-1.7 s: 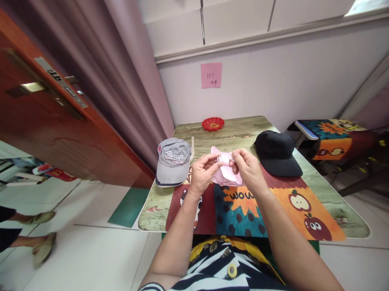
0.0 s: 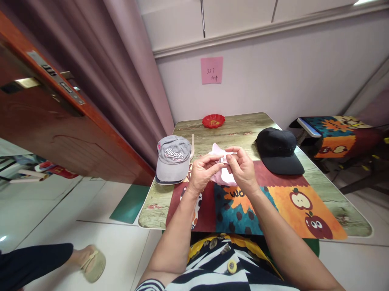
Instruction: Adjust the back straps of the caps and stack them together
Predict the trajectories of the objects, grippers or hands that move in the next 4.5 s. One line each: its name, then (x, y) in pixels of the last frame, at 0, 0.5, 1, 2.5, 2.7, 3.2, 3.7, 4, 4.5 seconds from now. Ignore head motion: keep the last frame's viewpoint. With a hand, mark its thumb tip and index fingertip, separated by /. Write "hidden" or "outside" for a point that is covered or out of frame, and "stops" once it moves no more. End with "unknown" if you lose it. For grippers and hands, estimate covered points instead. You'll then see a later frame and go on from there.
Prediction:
left hand: (225, 166)/(223, 159) (226, 167)/(224, 160) (225, 167)/(223, 155) (225, 168)/(227, 162) (224, 166)/(225, 157) (224, 163)/(220, 166) (212, 159)/(209, 160) (209, 165)/(206, 165) (222, 162)/(219, 166)
right hand: (227, 155)/(226, 152) (228, 159)/(228, 152) (226, 160)/(227, 164) (224, 165)/(226, 170) (224, 165)/(225, 159) (220, 167)/(219, 159) (222, 167)/(220, 161) (223, 169)/(219, 162) (224, 165)/(220, 156)

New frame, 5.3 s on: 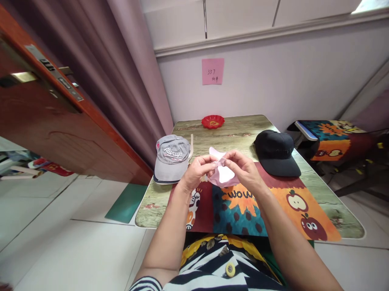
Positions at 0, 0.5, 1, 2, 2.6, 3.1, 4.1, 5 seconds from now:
left hand: (218, 165)/(220, 165) (225, 167)/(221, 166) (228, 166)/(224, 166) (228, 168)/(226, 167) (227, 169)/(226, 168) (230, 171)/(227, 166) (230, 170)/(226, 164) (230, 172)/(231, 165)
right hand: (225, 161)/(225, 163) (228, 162)/(231, 166) (229, 165)/(232, 168) (228, 167)/(231, 170) (229, 171)/(230, 173) (231, 166)/(232, 170) (230, 163)/(232, 167) (229, 166)/(234, 170)

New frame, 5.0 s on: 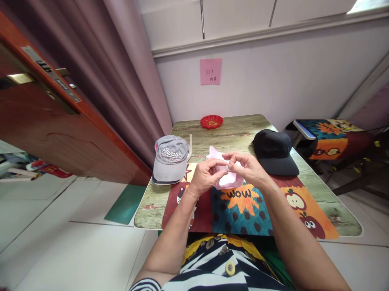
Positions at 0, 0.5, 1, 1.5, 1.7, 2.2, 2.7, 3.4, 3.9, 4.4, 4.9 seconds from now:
left hand: (228, 172)/(228, 165) (228, 172)/(228, 167) (226, 172)/(228, 166) (227, 173)/(228, 167) (226, 172)/(227, 166) (227, 169)/(225, 165) (228, 168)/(225, 164) (228, 170)/(231, 166) (226, 168)/(225, 162) (227, 168)/(223, 163) (224, 165)/(224, 166)
right hand: (227, 166)/(232, 170) (226, 166)/(230, 171) (228, 166)/(230, 171) (226, 168)/(231, 173) (227, 165)/(229, 171) (229, 162)/(231, 168) (229, 164)/(232, 166) (228, 167)/(234, 171) (226, 166)/(228, 168) (227, 167)/(226, 165) (227, 164)/(229, 161)

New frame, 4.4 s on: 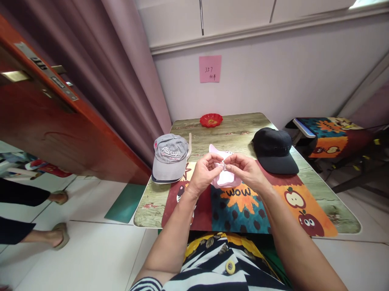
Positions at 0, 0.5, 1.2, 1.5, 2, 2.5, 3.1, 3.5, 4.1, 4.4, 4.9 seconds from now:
pink cap: (224, 169) (225, 168) (223, 167) (223, 165) (221, 154) (221, 151) (221, 150) (221, 151) stops
left hand: (227, 167)/(223, 161) (223, 164)/(223, 165) (220, 162)/(220, 164) (224, 150)/(220, 149) (219, 147)/(218, 147) (222, 145)/(222, 145) (224, 145)/(224, 143) (223, 147)/(223, 144) (227, 147)/(226, 144) stops
right hand: (226, 166)/(225, 164) (226, 163)/(228, 160) (224, 165)/(225, 162) (225, 153)/(224, 151) (221, 146)/(222, 147) (222, 144)/(223, 148) (225, 138)/(228, 145) (224, 140)/(226, 146) (227, 139)/(230, 146) stops

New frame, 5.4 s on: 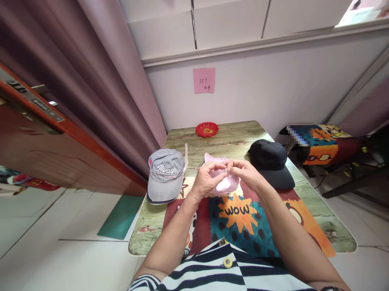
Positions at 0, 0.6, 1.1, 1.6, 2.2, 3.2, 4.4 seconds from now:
left hand: (227, 175)/(226, 169) (227, 174)/(226, 168) (223, 173)/(221, 169) (215, 170)/(217, 167) (217, 173)/(215, 176) (219, 175)/(218, 177) (202, 176)/(207, 164)
right hand: (227, 170)/(230, 173) (226, 169)/(229, 172) (222, 176)/(222, 164) (218, 174)/(218, 164) (219, 177)/(216, 172) (221, 179)/(218, 176) (236, 180)/(231, 175)

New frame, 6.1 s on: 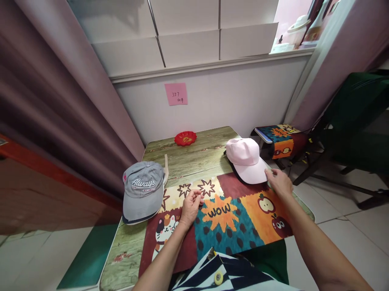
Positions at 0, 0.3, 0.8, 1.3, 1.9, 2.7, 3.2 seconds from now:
gray cap with white lettering: (143, 190) (143, 190) (143, 190) (147, 191) (150, 175) (197, 182) (204, 187)
left hand: (202, 195)/(201, 194) (202, 196)/(202, 195) (178, 189)/(173, 185) (151, 175)/(149, 175) (145, 166)/(143, 170) (189, 197)/(189, 197) (192, 176)/(192, 175)
right hand: (265, 169)/(269, 170) (248, 174)/(260, 162) (236, 174)/(245, 161) (199, 174)/(198, 170) (197, 173)/(192, 174) (213, 160)/(200, 164) (215, 163)/(210, 166)

